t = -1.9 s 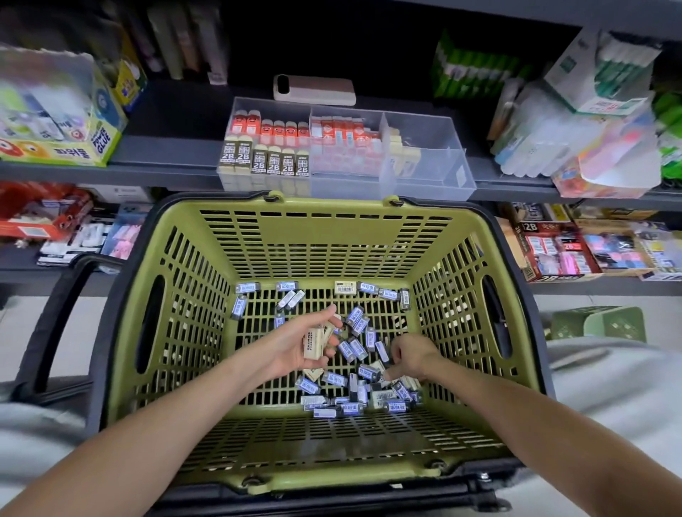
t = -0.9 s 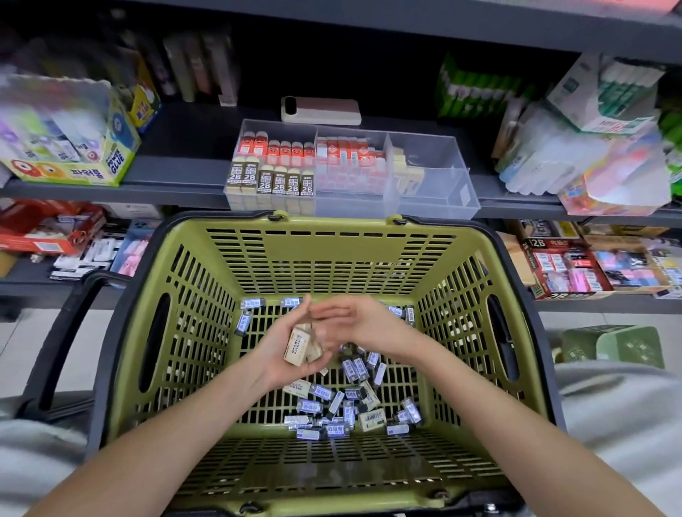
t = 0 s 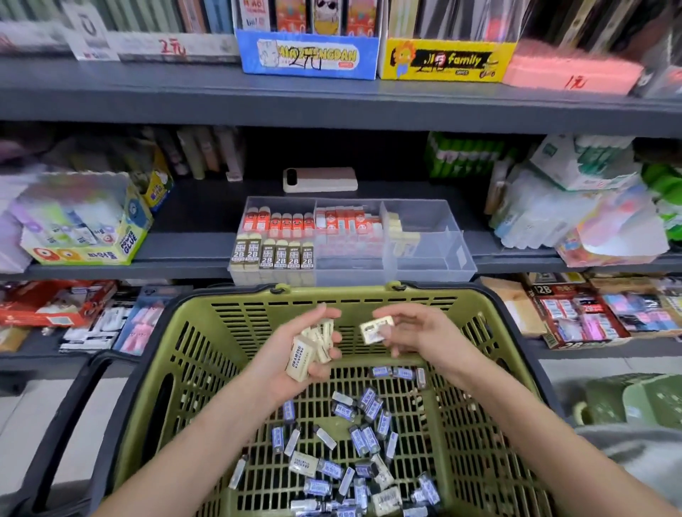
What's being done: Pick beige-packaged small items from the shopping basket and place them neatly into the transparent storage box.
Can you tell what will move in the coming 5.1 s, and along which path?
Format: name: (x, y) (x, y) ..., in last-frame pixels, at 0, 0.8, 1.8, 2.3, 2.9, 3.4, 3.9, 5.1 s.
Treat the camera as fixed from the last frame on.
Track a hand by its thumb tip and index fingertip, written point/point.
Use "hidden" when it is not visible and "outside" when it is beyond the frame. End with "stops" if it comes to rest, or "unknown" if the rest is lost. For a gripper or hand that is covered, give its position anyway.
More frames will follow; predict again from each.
bunch of beige erasers: (309, 349) (334, 219) (349, 221) (331, 218) (354, 232) (338, 223) (346, 225) (380, 230)
beige eraser: hidden hidden (382, 199) (409, 224) hidden hidden hidden hidden
left hand: (330, 312)/(346, 319) (350, 184)/(352, 192) (343, 185)/(364, 200) (322, 191)/(354, 197) (371, 207)/(380, 209) (347, 196)/(360, 209) (355, 201)/(373, 214) (376, 235)/(377, 220)
right hand: (379, 336)/(371, 316) (416, 213)/(404, 211) (384, 202)/(387, 178) (409, 211)/(400, 212) (367, 211)/(364, 224) (418, 206)/(409, 204) (404, 187)/(397, 185) (429, 207)/(424, 219)

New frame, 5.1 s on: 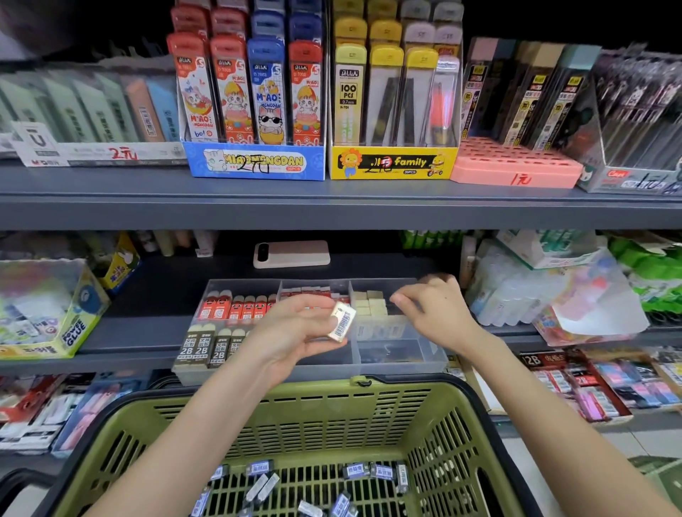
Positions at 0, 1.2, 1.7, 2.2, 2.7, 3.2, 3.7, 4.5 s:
beige eraser: hidden hidden outside outside outside outside outside (275, 394)
beige eraser: hidden hidden outside outside outside outside (284, 515) (306, 376)
beige eraser with barcode: hidden hidden outside outside outside outside outside (409, 306)
left hand: (337, 328)/(339, 310) (357, 361)/(354, 335) (291, 488)/(290, 481) outside outside outside outside (323, 382)/(323, 361)
right hand: (395, 291)/(392, 301) (396, 300)/(391, 298) outside/(361, 516) outside outside outside outside (405, 304)/(408, 301)

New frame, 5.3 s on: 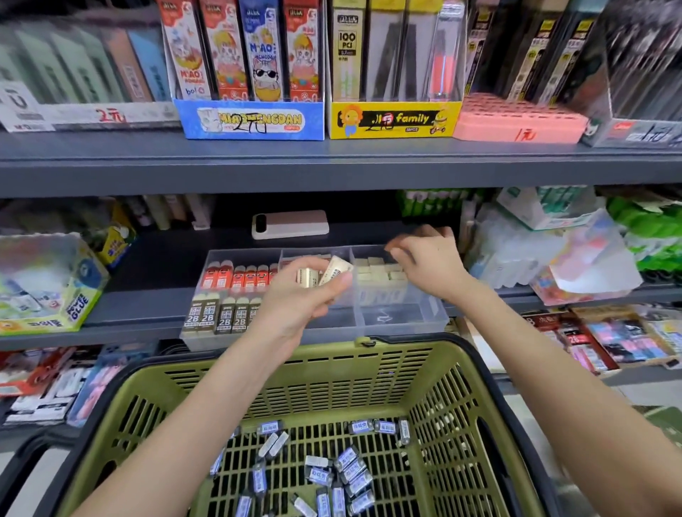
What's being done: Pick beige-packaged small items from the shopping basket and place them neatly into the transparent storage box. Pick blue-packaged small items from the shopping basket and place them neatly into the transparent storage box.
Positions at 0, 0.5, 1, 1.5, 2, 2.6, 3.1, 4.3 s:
beige eraser: (307, 278) (322, 270) (332, 273) (384, 269) (428, 252) (416, 278) hidden hidden
beige eraser: (336, 271) (396, 242) (394, 259) hidden hidden hidden hidden hidden
left hand: (353, 272)/(337, 265) (353, 264)/(348, 263) (335, 277)/(331, 265) (378, 269)/(379, 266) (402, 278)/(406, 271) (397, 277)/(403, 270) (376, 278)/(370, 277) (319, 466)/(315, 439)
right hand: (393, 246)/(388, 248) (401, 227)/(396, 225) (389, 254)/(387, 250) (396, 268)/(377, 247) (427, 249)/(427, 238) (420, 261)/(400, 264) (419, 287)/(407, 283) (361, 506)/(356, 440)

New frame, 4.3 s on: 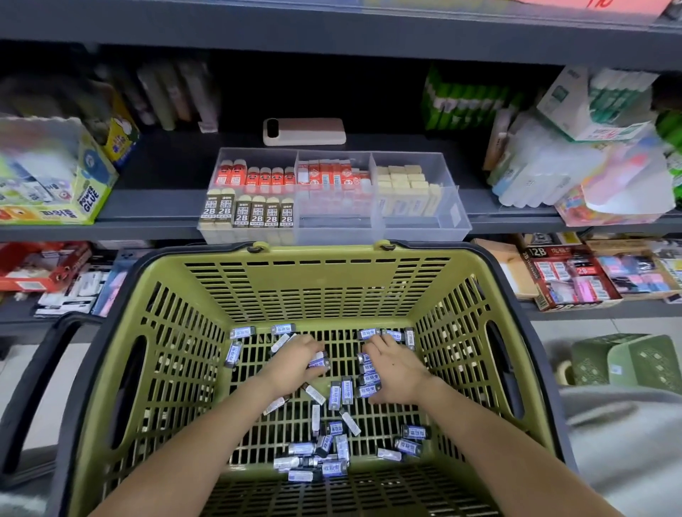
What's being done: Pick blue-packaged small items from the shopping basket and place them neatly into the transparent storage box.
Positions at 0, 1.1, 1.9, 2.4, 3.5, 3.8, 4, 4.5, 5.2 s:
bunch of blue erasers: (317, 360) (279, 342) (270, 366) (272, 367) (225, 216) (224, 204) (225, 198) (248, 220) (232, 215)
blue eraser: hidden hidden hidden hidden hidden hidden hidden (277, 174) (314, 232)
left hand: (329, 364)/(325, 343) (293, 308)/(308, 320) (299, 336)/(292, 344) (303, 343)/(301, 347) (241, 192)/(255, 194) (234, 177)/(250, 182) (239, 171)/(255, 174) (277, 185)/(288, 199) (245, 168)/(269, 184)
right hand: (366, 397)/(364, 346) (337, 366)/(339, 347) (330, 409)/(324, 390) (321, 351)/(323, 336) (296, 218)/(309, 233) (307, 197)/(304, 218) (298, 201)/(294, 217) (270, 177)/(263, 176) (299, 215)/(329, 226)

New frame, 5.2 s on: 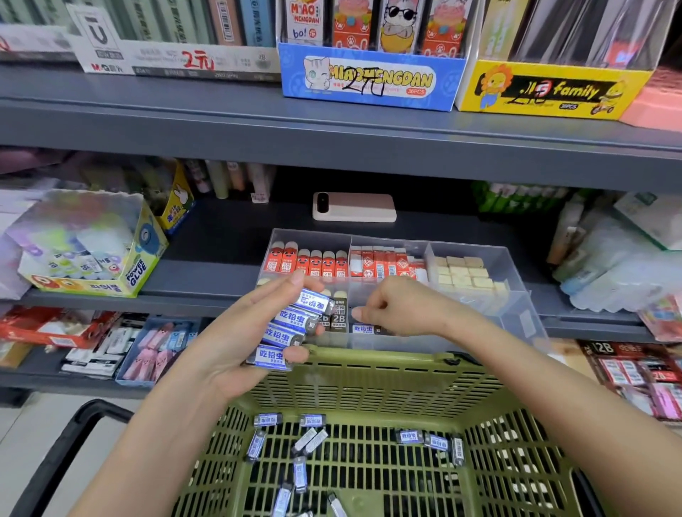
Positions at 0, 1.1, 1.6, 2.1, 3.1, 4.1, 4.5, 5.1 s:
bunch of blue erasers: (288, 329) (283, 337) (285, 339) (291, 337) (286, 335) (286, 335) (299, 345) (294, 350)
blue eraser: hidden (371, 301) (364, 314) stops
blue eraser: hidden hidden hidden hidden (381, 304) (361, 307) stops
left hand: (308, 279)/(331, 294) (310, 281)/(329, 293) (305, 281)/(327, 299) (297, 274)/(334, 298) (283, 271)/(316, 296) (279, 273)/(316, 296) (298, 278)/(345, 299) (290, 278)/(340, 295)
right hand: (349, 309)/(383, 327) (366, 308)/(378, 304) (367, 304)/(372, 313) (371, 297)/(358, 290) (381, 303)/(395, 297) (367, 311)/(381, 318) (333, 285)/(333, 309) (379, 277)/(383, 275)

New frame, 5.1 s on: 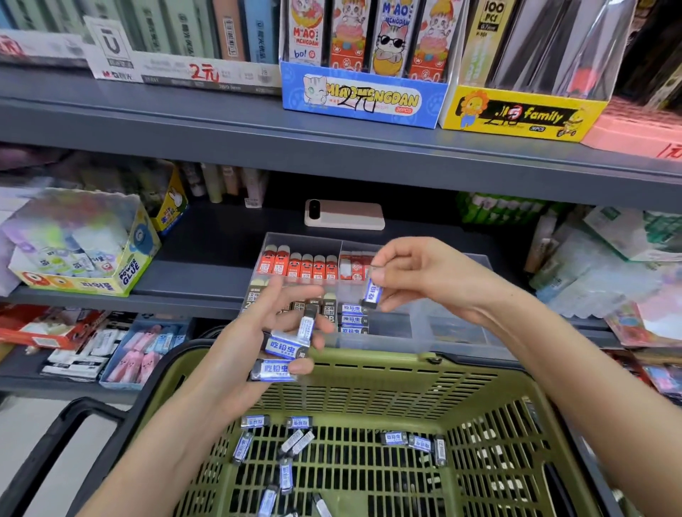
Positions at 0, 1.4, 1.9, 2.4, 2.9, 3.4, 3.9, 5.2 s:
bunch of blue erasers: (286, 345) (270, 341) (268, 341) (284, 351) (277, 360) (275, 359) (280, 362) (275, 367)
blue eraser: (373, 291) (393, 331) hidden hidden hidden (388, 334) stops
blue eraser: hidden hidden hidden hidden (380, 306) (375, 323) hidden (384, 322)
left hand: (284, 277)/(331, 294) (268, 273)/(316, 293) (266, 273)/(314, 293) (288, 285)/(331, 298) (287, 284)/(328, 303) (287, 286)/(327, 305) (283, 285)/(323, 300) (275, 278)/(321, 298)
right hand: (368, 279)/(372, 277) (388, 325)/(384, 323) (377, 327)/(392, 336) (336, 301)/(349, 315) (362, 299)/(373, 291) (377, 326)/(370, 316) (308, 318)/(308, 321) (349, 286)/(349, 291)

